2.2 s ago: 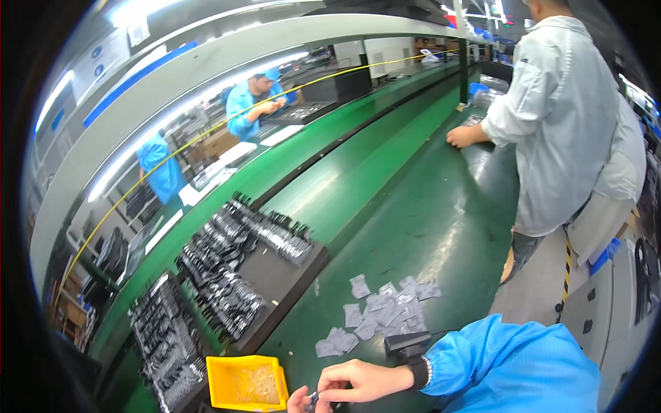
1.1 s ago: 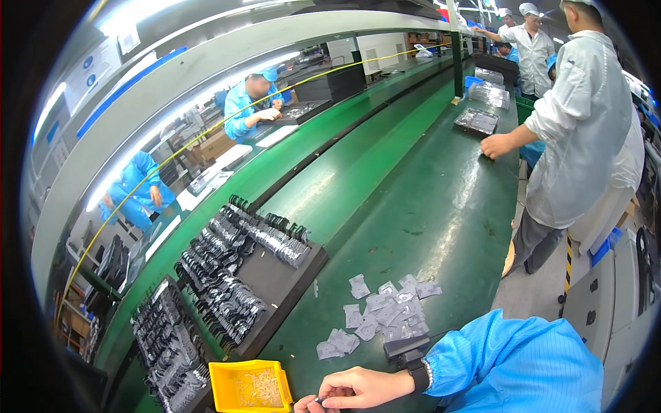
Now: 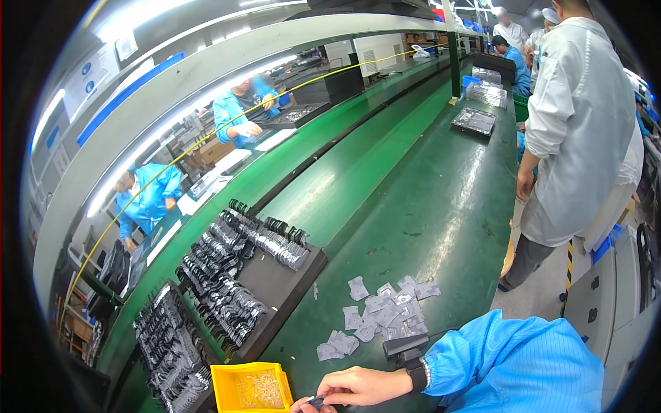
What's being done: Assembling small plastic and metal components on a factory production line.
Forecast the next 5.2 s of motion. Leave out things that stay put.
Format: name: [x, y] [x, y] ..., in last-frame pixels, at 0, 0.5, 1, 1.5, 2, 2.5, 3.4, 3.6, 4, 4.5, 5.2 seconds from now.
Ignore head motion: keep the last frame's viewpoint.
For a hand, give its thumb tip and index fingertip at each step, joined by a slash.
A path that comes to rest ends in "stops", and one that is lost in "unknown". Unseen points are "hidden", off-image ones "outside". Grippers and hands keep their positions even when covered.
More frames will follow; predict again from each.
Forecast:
small black and silver flex component: [316, 402] [321, 399] [313, 342] [253, 264] [226, 252] [231, 257] hidden hidden hidden hidden hidden
left hand: [304, 403]/[314, 400] [313, 401]/[320, 397] [347, 393]/[340, 383] [387, 394]/[382, 388] [399, 395]/[392, 385] [397, 396]/[392, 386] [372, 390]/[360, 378] [375, 389]/[362, 376] [376, 392]/[362, 379] [380, 390]/[368, 377] [387, 374]/[350, 352]
right hand: [329, 402]/[324, 397] [335, 398]/[332, 392] [330, 344]/[327, 338] [261, 266]/[262, 261] [233, 263]/[231, 259] [238, 263]/[233, 259] outside/[330, 411] [328, 410]/[331, 404] [325, 410]/[337, 403] [326, 403]/[336, 402] [415, 340]/[415, 294]

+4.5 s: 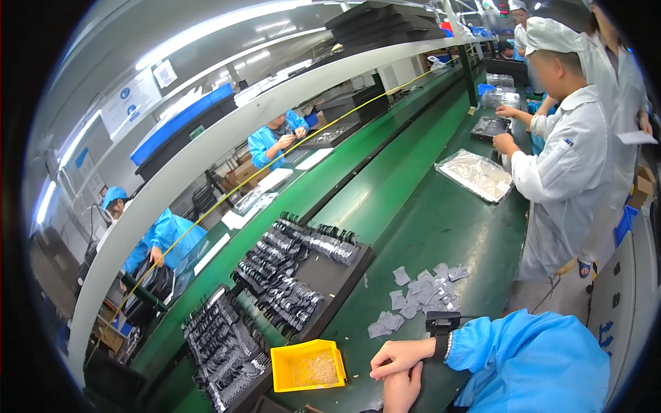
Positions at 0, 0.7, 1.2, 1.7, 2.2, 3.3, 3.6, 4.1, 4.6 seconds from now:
pile of gray square pieces: [421, 296] [417, 299] [413, 323] [398, 368] [397, 368] [389, 374] stops
left hand: [421, 364]/[410, 353] [426, 348]/[395, 328] [435, 340]/[402, 320] [425, 385]/[381, 383] [424, 384]/[382, 382] [401, 403]/[393, 404] [403, 402]/[397, 404] stops
right hand: [374, 376]/[382, 378] [449, 316]/[447, 276] [438, 335]/[411, 316] [386, 332]/[373, 318] [409, 365]/[372, 342] [391, 319]/[377, 314] [393, 320]/[381, 315] [393, 329]/[385, 325] [395, 337]/[387, 331]

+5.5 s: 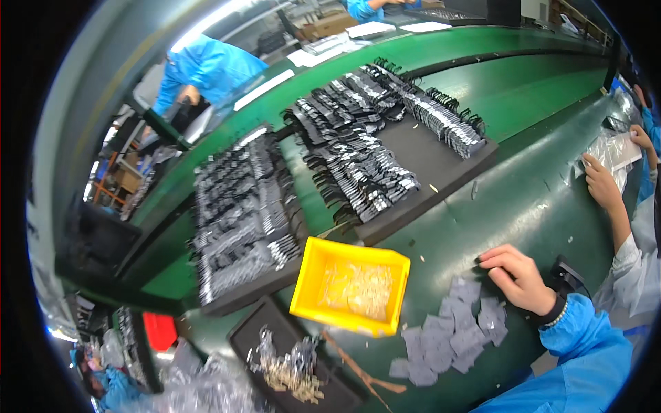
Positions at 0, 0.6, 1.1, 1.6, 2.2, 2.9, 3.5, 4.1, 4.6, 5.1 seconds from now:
left hand: [383, 323]/[377, 318] [371, 309]/[366, 306] [421, 373]/[419, 367] [413, 344]/[408, 338] [399, 321]/[394, 319] outside [389, 406]/[381, 392] outside/[338, 407] [338, 411]/[334, 410] outside/[299, 411]
right hand: [494, 270]/[488, 265] [502, 266]/[498, 261] [489, 259]/[487, 255] [494, 283]/[494, 276] [497, 306]/[497, 299] [469, 314]/[481, 285] [438, 303]/[445, 271] [391, 371]/[389, 368] [369, 386]/[363, 387] [370, 379]/[365, 379]

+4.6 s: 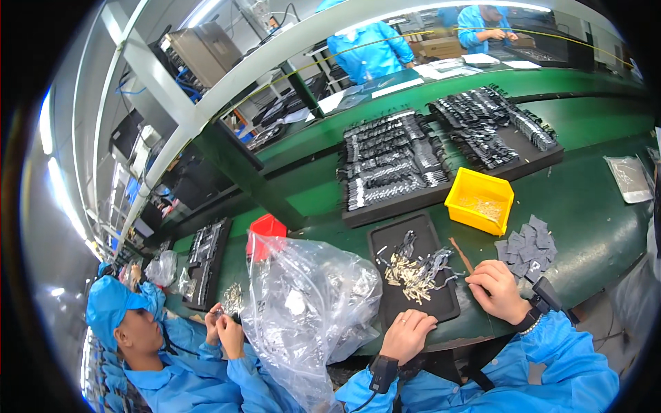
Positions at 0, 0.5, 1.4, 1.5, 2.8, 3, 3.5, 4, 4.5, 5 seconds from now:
yellow plastic parts bin: [479, 201] [479, 201] [479, 201] [479, 201] [479, 201] [479, 201] [478, 203] [454, 231] [454, 233] [458, 235]
large clear plastic bag of parts: [310, 308] [310, 308] [300, 290] [299, 295] [293, 271] stops
left hand: [432, 327]/[432, 321] [409, 322]/[407, 310] [379, 306]/[366, 286] [370, 331]/[347, 318] [411, 298]/[406, 284] [411, 288]/[404, 281] [389, 302]/[383, 295] [377, 306]/[374, 299] [389, 310]/[384, 303] [388, 305]/[383, 298]
right hand: [474, 286]/[473, 281] [476, 280]/[475, 275] [482, 276]/[482, 274] [483, 274]/[482, 272] [486, 272]/[485, 269] [486, 273]/[486, 269] [492, 234]/[494, 226] [474, 266]/[476, 254] [480, 268]/[484, 270] [480, 261]/[482, 263]

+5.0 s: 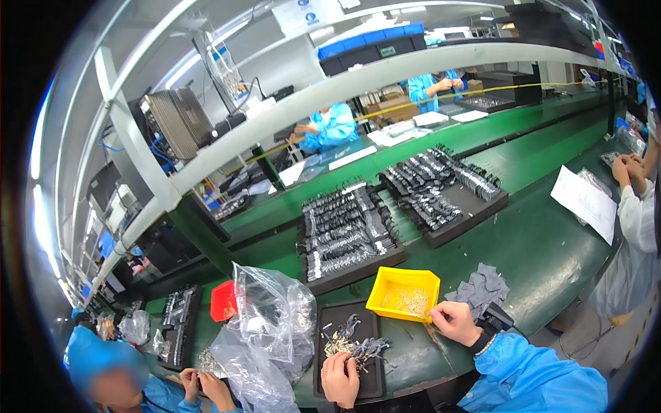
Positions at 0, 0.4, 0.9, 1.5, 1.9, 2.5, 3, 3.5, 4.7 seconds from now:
black foam tray full of components: [346, 236] [346, 236] [347, 225] [352, 251] [352, 246] [380, 219] [559, 210] [589, 88] [225, 121]
left hand: [353, 361]/[349, 355] [371, 330]/[360, 318] [324, 260]/[315, 260] [306, 284]/[317, 297] [316, 278]/[315, 286] [314, 283]/[319, 296] [453, 279]/[449, 283] [510, 149]/[503, 152] [163, 165]/[178, 178]
right hand: [433, 313]/[436, 314] [452, 261]/[454, 264] [396, 239]/[402, 232] [385, 224]/[391, 241] [380, 220]/[390, 226] [440, 224]/[443, 225] [610, 257]/[609, 259] unknown

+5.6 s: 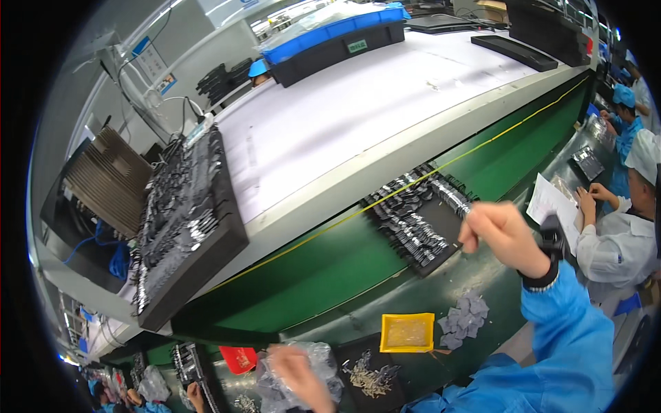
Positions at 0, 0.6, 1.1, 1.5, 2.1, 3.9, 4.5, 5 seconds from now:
black foam tray partly filled with components: [426, 215] [427, 206] [431, 216] [423, 217] [359, 259] [372, 312] stops
left hand: [294, 355]/[282, 342] [476, 379]/[477, 374] [424, 269]/[420, 270] [413, 264]/[408, 265] [341, 316]/[338, 317] [382, 387]/[374, 384] [370, 377]/[363, 372] [380, 375]/[372, 376]
right hand: [468, 213]/[471, 240] [470, 225]/[481, 232] [471, 234]/[470, 240] [462, 244]/[459, 249] [396, 292]/[399, 296] [453, 364]/[454, 364] [458, 360]/[459, 361] [459, 360]/[458, 356]

